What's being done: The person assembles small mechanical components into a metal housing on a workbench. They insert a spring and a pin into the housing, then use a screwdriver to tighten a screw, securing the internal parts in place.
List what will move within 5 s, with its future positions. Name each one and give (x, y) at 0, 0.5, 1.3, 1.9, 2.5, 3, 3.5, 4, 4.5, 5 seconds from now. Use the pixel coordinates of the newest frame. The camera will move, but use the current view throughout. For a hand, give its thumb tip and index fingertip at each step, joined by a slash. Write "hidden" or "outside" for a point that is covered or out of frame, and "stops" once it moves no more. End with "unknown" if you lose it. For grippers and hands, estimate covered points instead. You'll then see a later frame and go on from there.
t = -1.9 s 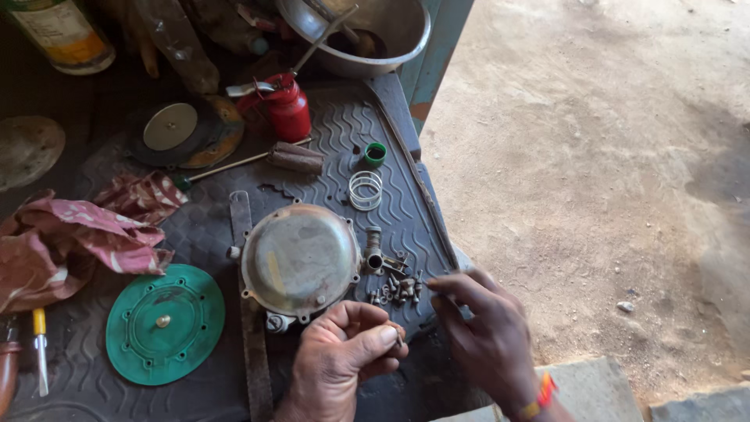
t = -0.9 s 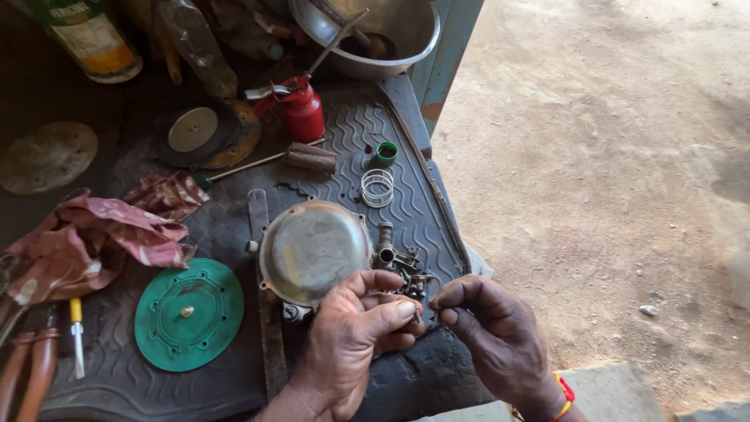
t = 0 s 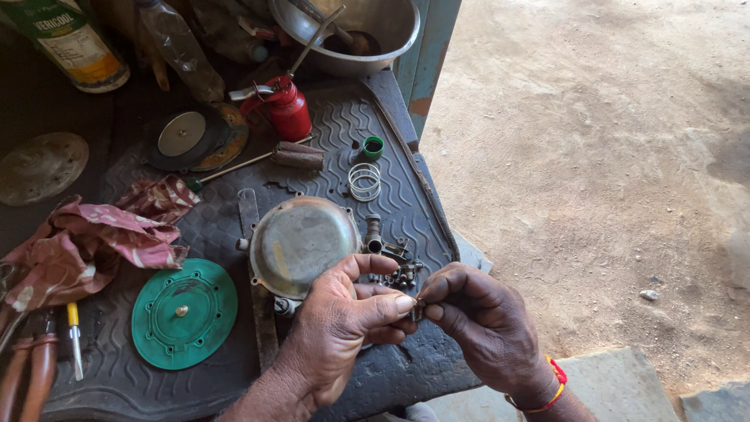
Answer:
small metal lever: (417, 308) (418, 305) (416, 303) (418, 306) (419, 316) (425, 328) (421, 319) (400, 326) hidden hidden
thin metal pin: (422, 302) (421, 300) (420, 298) (422, 299) (424, 311) (430, 323) (426, 315) (427, 309) (409, 286) hidden
left hand: (405, 296)/(392, 267) (404, 293)/(388, 262) (402, 291)/(390, 258) (403, 292)/(391, 257) (404, 308)/(394, 262) (411, 323)/(401, 267) (407, 308)/(394, 268) (394, 312)/(379, 279) (399, 308)/(390, 284) (393, 318)/(386, 311)
right hand: (430, 311)/(428, 304) (431, 305)/(430, 296) (426, 304)/(425, 301) (429, 306)/(432, 305) (431, 321)/(434, 317) (438, 333)/(438, 324) (432, 326)/(431, 319) (439, 313)/(433, 305) (416, 309)/(411, 282) (459, 290)/(461, 294)

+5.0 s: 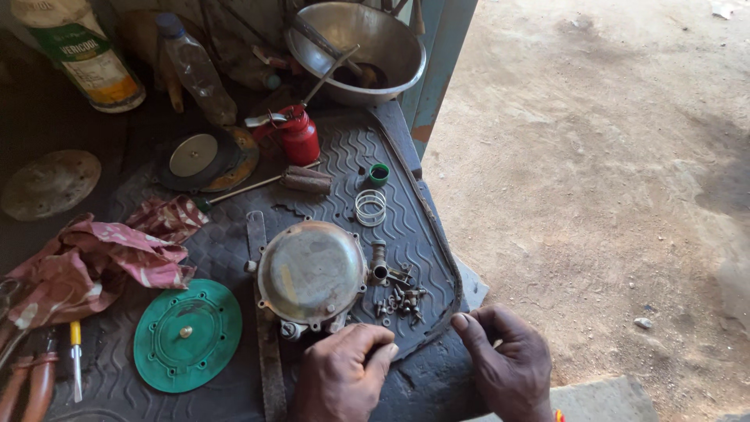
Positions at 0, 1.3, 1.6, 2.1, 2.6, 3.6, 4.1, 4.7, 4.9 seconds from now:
thin metal pin: hidden hidden hidden (427, 281) (376, 158) (311, 193) (287, 203) hidden hidden
left hand: (393, 346)/(386, 338) (247, 343)/(243, 326) (255, 328)/(249, 313) (239, 309)/(233, 294) (254, 315)/(246, 300) (259, 311)/(231, 234) (256, 313)/(242, 229) (261, 312)/(242, 235) (261, 312)/(239, 236)
right hand: (458, 318)/(459, 321) (416, 313)/(420, 296) (414, 319)/(421, 310) (439, 282)/(444, 279) (380, 156)/(379, 152) (320, 191)/(321, 187) (294, 197)/(293, 195) (281, 203)/(290, 204) (278, 207)/(293, 207)

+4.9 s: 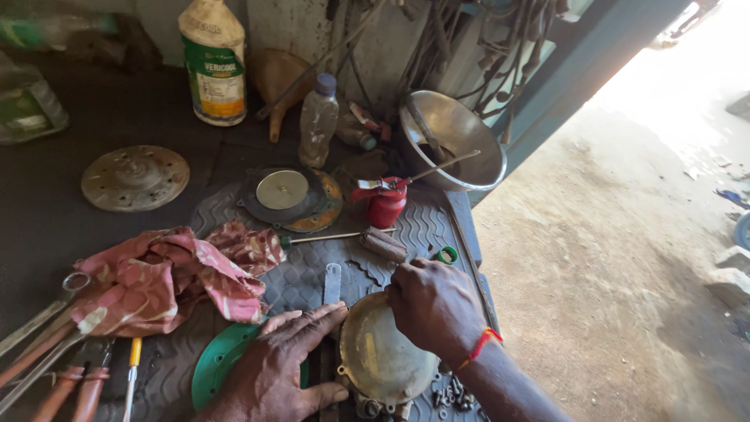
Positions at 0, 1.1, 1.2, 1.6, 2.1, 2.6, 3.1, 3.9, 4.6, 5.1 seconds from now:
left hand: (345, 394)/(337, 305) (343, 404)/(338, 317) (345, 404)/(338, 318) (345, 395)/(337, 317) (343, 394)/(339, 324) (347, 398)/(342, 327) (348, 396)/(345, 327) (351, 401)/(348, 329) outside/(318, 334) outside/(347, 381)
right hand: (390, 291)/(402, 294) (382, 288)/(406, 294) (383, 294)/(385, 262) (383, 295)/(406, 284) (390, 295)/(410, 301) (380, 288)/(408, 295) (394, 295)/(412, 297) (393, 298)/(406, 301) outside outside

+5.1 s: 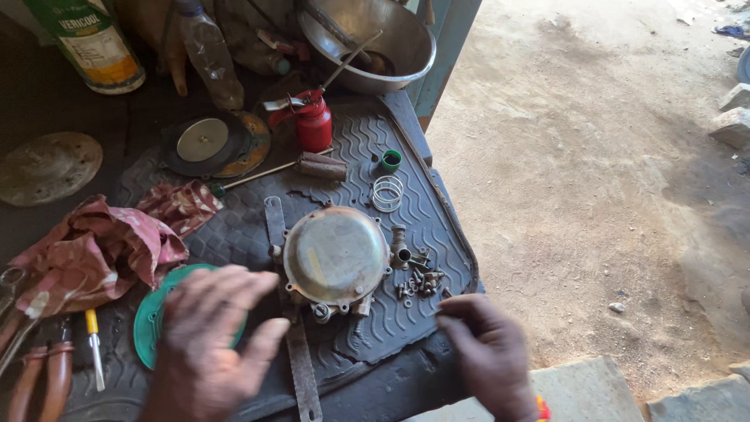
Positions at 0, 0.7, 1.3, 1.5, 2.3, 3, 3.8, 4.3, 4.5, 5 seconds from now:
thin metal pin: (437, 311) (456, 311) (446, 303) (441, 312) (396, 295) (393, 149) hidden hidden hidden hidden
left hand: (280, 322)/(265, 279) (415, 307)/(418, 290) (434, 318)/(431, 310) (421, 302)/(419, 298) (385, 298)/(391, 285) (304, 253)/(298, 223) (300, 309)/(260, 251) (328, 326)/(249, 250) stops
right hand: (440, 319)/(438, 308) (462, 322)/(466, 315) (453, 315)/(452, 304) (457, 331)/(459, 312) (402, 314)/(401, 285) (398, 150)/(398, 145) (392, 168)/(386, 166) (341, 301)/(340, 291) (338, 302)/(340, 294) (329, 316)/(337, 309)

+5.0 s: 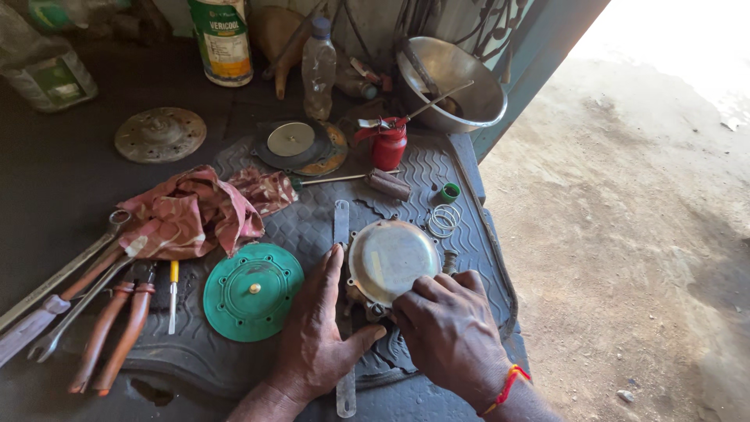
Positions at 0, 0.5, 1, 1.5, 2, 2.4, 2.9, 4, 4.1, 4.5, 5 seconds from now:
left hand: (382, 332)/(330, 247) (382, 331)/(331, 249) (376, 332)/(331, 251) (378, 331)/(334, 250) (218, 308)/(149, 275) (166, 288)/(108, 271) (180, 250)/(134, 239) (389, 349)/(394, 225) (387, 345)/(388, 221) (399, 223)/(393, 202) (408, 221)/(402, 216)

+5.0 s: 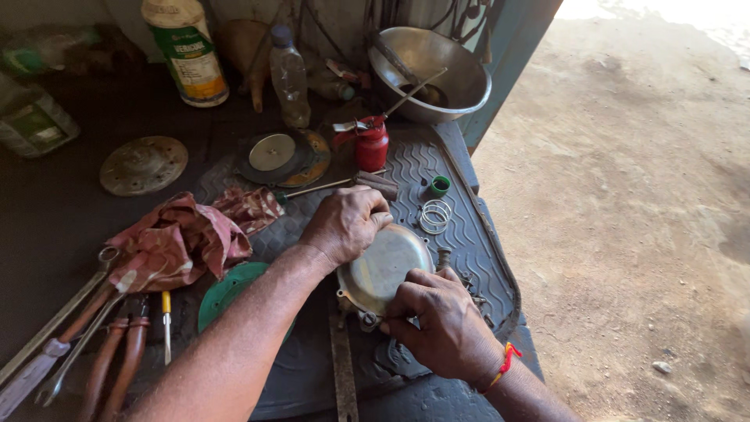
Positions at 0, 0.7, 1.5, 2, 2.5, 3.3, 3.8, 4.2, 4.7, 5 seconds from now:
flat steel blade: (340, 322) (340, 322) (340, 322) (260, 273) stops
pink patterned rag: (185, 239) (185, 239) (185, 239) (185, 239) (206, 228) (85, 201) stops
yellow and green screwdriver: (165, 301) (165, 301) (165, 301) (165, 301) (165, 301) (165, 301) (165, 301) (146, 268) (136, 284) (136, 284)
left hand: (391, 218)/(384, 212) (383, 216)/(373, 199) (370, 379)/(332, 327) (270, 335)/(248, 307) (190, 237)/(201, 221) (119, 259)/(88, 232) (187, 284)/(127, 242) (148, 277)/(126, 245) (341, 280)/(319, 253) (343, 266)/(339, 255)
right hand: (384, 327)/(395, 321) (390, 325)/(395, 318) (392, 327)/(394, 319) (392, 325)/(395, 316) (392, 325)/(398, 316) (392, 327)/(391, 312) (391, 325)/(392, 315) (395, 329)/(396, 314) (420, 259)/(429, 229) (411, 268)/(412, 244)

